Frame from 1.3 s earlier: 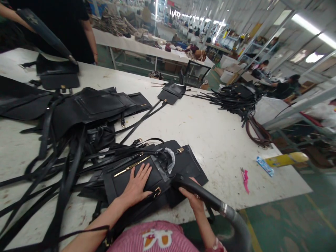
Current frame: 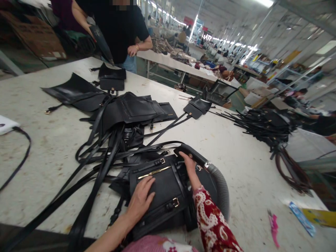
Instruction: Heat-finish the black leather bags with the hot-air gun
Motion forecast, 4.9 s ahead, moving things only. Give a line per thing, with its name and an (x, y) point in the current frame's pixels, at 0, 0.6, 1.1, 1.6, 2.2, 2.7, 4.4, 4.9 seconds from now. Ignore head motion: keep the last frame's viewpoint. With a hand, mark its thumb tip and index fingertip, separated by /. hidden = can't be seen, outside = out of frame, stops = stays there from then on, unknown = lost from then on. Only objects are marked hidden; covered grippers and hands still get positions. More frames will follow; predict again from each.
black hot-air gun with grey hose: (195, 156) (156, 174) (157, 173) (184, 175) (167, 204) (181, 204) hidden (228, 209)
black leather bag panel with gold zipper and buckles: (158, 190) (154, 199) (156, 199) (156, 182) (162, 181) (165, 182) (164, 181) (162, 179)
left hand: (152, 192)/(155, 180) (139, 181)/(137, 174) (138, 185)/(137, 174) (140, 184)/(138, 179) (141, 197)/(142, 201) (148, 203)/(143, 204) (158, 208)/(155, 206) (150, 203)/(146, 200)
right hand: (182, 153)/(184, 152) (140, 175)/(143, 171) (139, 173)/(142, 170) (166, 173)/(171, 168) (148, 214)/(150, 202) (162, 209)/(165, 199) unknown

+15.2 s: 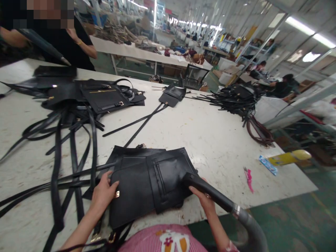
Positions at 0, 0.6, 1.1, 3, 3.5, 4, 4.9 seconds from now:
black hot-air gun with grey hose: (211, 192) (174, 185) (175, 177) (201, 160) (204, 157) (199, 161) hidden
black leather bag panel with flap and gold clasp: (151, 183) (153, 179) (151, 179) (153, 175) (154, 174) (154, 168) (156, 172)
left hand: (115, 179)/(112, 171) (149, 176)/(147, 164) (149, 176)/(146, 164) (166, 193)/(181, 185) (165, 196)/(177, 180) (155, 194)/(170, 175) (153, 192)/(160, 178)
right hand: (194, 187)/(196, 180) (162, 183)/(162, 175) (162, 179)/(163, 174) (189, 157)/(191, 164) (191, 154)/(192, 156) (188, 155)/(190, 154) unknown

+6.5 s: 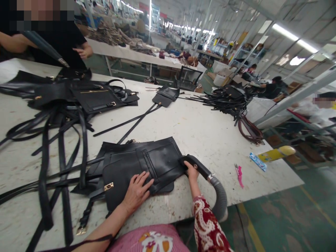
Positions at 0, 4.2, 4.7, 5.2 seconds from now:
black hot-air gun with grey hose: (198, 166) hidden (178, 206) (180, 205)
black leather backpack with gold zipper: hidden (126, 199) (123, 213) (130, 202)
left hand: (145, 188)/(154, 181) (116, 212)/(113, 207) (115, 209)/(114, 209) (117, 201)/(116, 198)

